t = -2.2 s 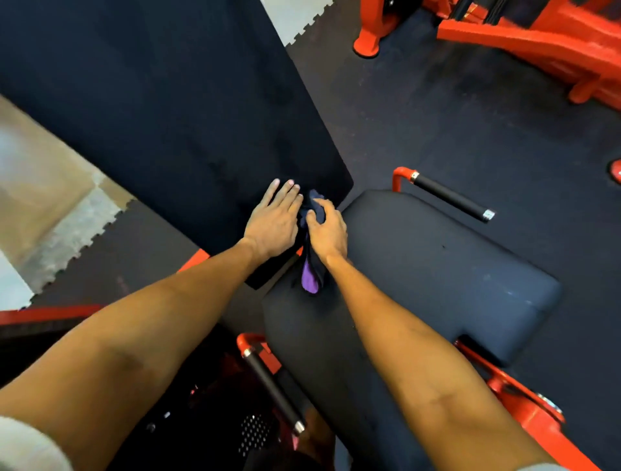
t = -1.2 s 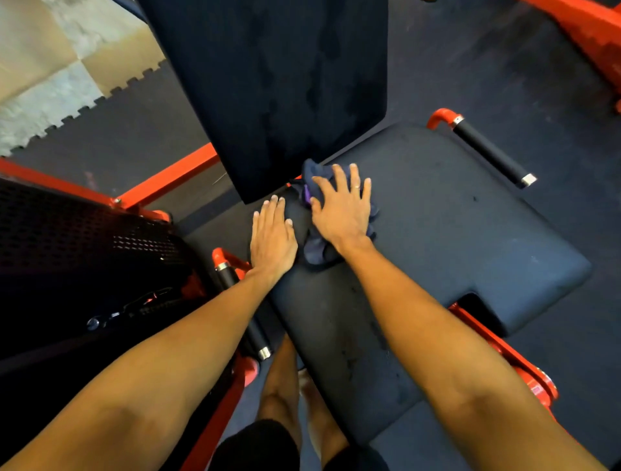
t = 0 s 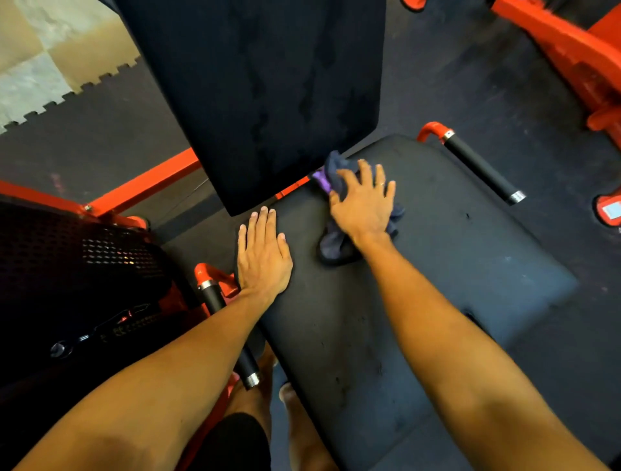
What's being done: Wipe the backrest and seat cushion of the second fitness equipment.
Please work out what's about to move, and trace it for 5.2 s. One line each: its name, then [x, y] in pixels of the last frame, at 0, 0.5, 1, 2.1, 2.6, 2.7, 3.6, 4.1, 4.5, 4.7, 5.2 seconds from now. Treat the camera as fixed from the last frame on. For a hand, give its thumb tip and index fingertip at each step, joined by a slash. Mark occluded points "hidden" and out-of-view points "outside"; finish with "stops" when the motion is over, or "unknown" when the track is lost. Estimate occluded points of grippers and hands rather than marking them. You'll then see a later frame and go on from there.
navy and purple cleaning cloth: [353, 206] [352, 222] [391, 181] [417, 223] [418, 250] [450, 248] [468, 279] [486, 248] [481, 289] [516, 287] [531, 292]
left hand: [278, 238]/[267, 215] [308, 228]/[298, 200] [350, 206]/[344, 174] [357, 200]/[347, 174] [356, 203]/[355, 177] [365, 209]/[366, 184] [433, 256]/[443, 224] [443, 251]/[445, 223] [441, 259]/[449, 231] [457, 265]/[468, 240] [464, 268]/[475, 243]
right hand: [338, 199]/[346, 179] [335, 213]/[348, 190] [379, 166]/[397, 149] [409, 212]/[419, 193] [415, 238]/[425, 216] [443, 236]/[455, 216] [469, 273]/[480, 251] [486, 238]/[500, 219] [473, 274]/[488, 257] [516, 279]/[539, 266] [539, 285]/[570, 288]

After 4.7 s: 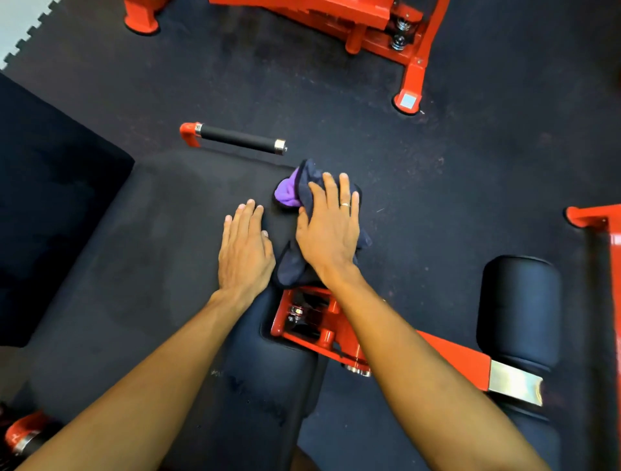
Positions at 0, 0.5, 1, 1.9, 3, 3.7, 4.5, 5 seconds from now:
navy and purple cleaning cloth: [312, 219] [327, 214] [342, 221] [299, 252] [213, 320] [192, 367] [201, 330] [226, 358]
left hand: [257, 235]/[253, 208] [263, 233]/[258, 207] [263, 232]/[259, 206] [256, 235]/[251, 206] [140, 335]/[139, 300] [99, 381]/[90, 350] [108, 397]/[95, 363] [125, 402]/[109, 369]
right hand: [305, 214]/[316, 191] [325, 206]/[351, 191] [352, 193]/[369, 200] [272, 250]/[282, 231] [190, 353]/[170, 312] [170, 378]/[154, 352] [173, 342]/[173, 308] [208, 364]/[200, 330]

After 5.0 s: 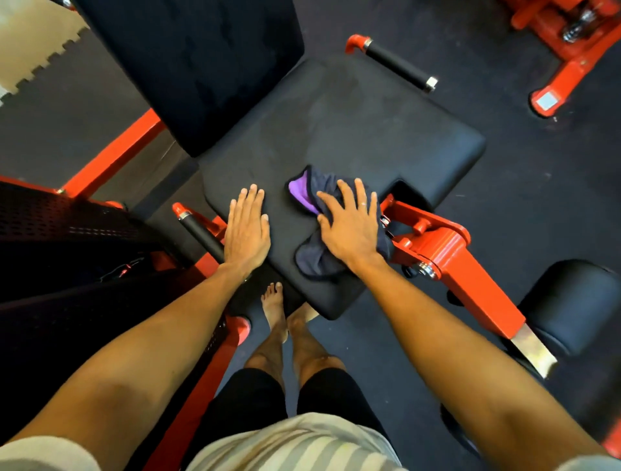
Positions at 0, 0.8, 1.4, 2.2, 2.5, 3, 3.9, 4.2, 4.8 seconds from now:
navy and purple cleaning cloth: [334, 221] [327, 258] [339, 270] [358, 284] [358, 261] [303, 226] [317, 255] [342, 284] [392, 356]
left hand: [261, 217]/[256, 192] [278, 238]/[278, 209] [297, 251]/[300, 229] [321, 255]/[330, 232] [303, 244]/[306, 222] [251, 235]/[244, 211] [268, 249]/[261, 222] [301, 271]/[296, 241] [369, 350]/[374, 325]
right hand: [322, 218]/[324, 195] [305, 249]/[308, 227] [324, 265]/[329, 243] [364, 276]/[383, 259] [342, 252]/[352, 230] [275, 217]/[274, 196] [295, 262]/[297, 232] [337, 288]/[335, 262] [407, 349]/[405, 328]

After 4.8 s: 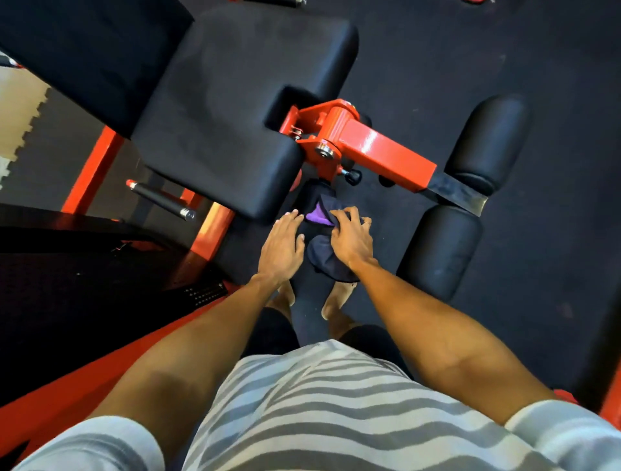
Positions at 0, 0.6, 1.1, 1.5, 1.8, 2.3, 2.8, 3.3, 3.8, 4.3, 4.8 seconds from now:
navy and purple cleaning cloth: [330, 241] [332, 263] [316, 209] [310, 209] [313, 203] [307, 214] [309, 209] [324, 236] [373, 255] [435, 281] [442, 260]
left hand: [298, 235]/[299, 215] [294, 241]/[293, 229] [297, 217]/[296, 218] [294, 215]/[297, 219] [296, 215]/[295, 216] [297, 211]/[297, 217] [295, 213]/[298, 217] [298, 210]/[299, 217] [339, 220]/[340, 226] [390, 244]/[387, 244] [414, 255]/[416, 262]
right hand: [339, 230]/[335, 214] [340, 255]/[341, 243] [315, 213]/[329, 204] [300, 222]/[312, 211] [309, 208]/[314, 198] [301, 225]/[306, 211] [300, 224]/[308, 209] [329, 245]/[328, 227] [367, 272]/[378, 246] [429, 296]/[453, 275] [430, 258]/[443, 240]

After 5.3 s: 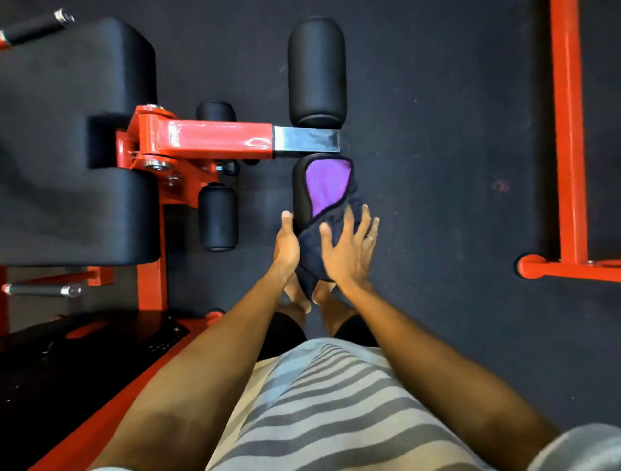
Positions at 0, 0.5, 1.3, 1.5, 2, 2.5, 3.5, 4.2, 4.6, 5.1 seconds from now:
navy and purple cleaning cloth: [328, 218] [322, 200] [343, 195] [342, 234] [326, 189] [322, 212] [334, 188] [347, 128] [335, 96] [326, 63]
left hand: [289, 213]/[311, 220] [297, 209]/[306, 215] [294, 211]/[299, 207] [294, 210]/[301, 205] [297, 209]/[305, 208] [288, 210]/[308, 212] [295, 200]/[292, 202] [306, 121]/[303, 115] [300, 79]/[290, 77] [299, 84]/[288, 81]
right hand: [318, 229]/[339, 208] [307, 191]/[320, 169] [346, 166]/[355, 174] [352, 206]/[356, 214] [302, 184]/[312, 161] [304, 228]/[306, 202] [337, 153]/[352, 149] [348, 106]/[363, 86] [333, 62]/[347, 56] [312, 70]/[328, 46]

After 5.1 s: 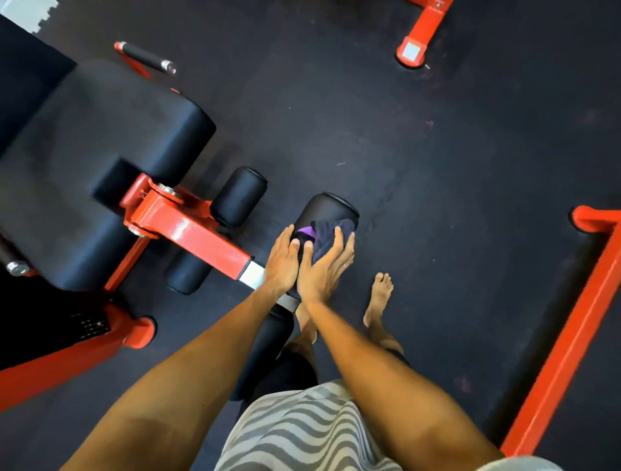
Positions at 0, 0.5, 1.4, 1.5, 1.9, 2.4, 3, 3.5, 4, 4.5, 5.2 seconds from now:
navy and purple cleaning cloth: [322, 243] [332, 221] [317, 214] [319, 213] [299, 183] [265, 170] [236, 193] [246, 185] [244, 181] [234, 197] [237, 197]
left hand: [293, 242]/[292, 228] [288, 234]/[289, 227] [275, 236]/[286, 242] [274, 235]/[285, 241] [270, 228]/[275, 228] [265, 196]/[269, 195] [248, 219]/[249, 208] [246, 221]/[246, 209] [245, 221]/[240, 205] [243, 224]/[242, 213] [251, 225]/[254, 219]
right hand: [306, 243]/[334, 230] [317, 227]/[332, 205] [296, 224]/[288, 210] [292, 215]/[288, 205] [275, 185]/[268, 182] [254, 173]/[239, 170] [253, 203]/[240, 212] [257, 188]/[244, 198] [245, 183]/[227, 182] [253, 202]/[237, 215] [255, 199]/[239, 213]

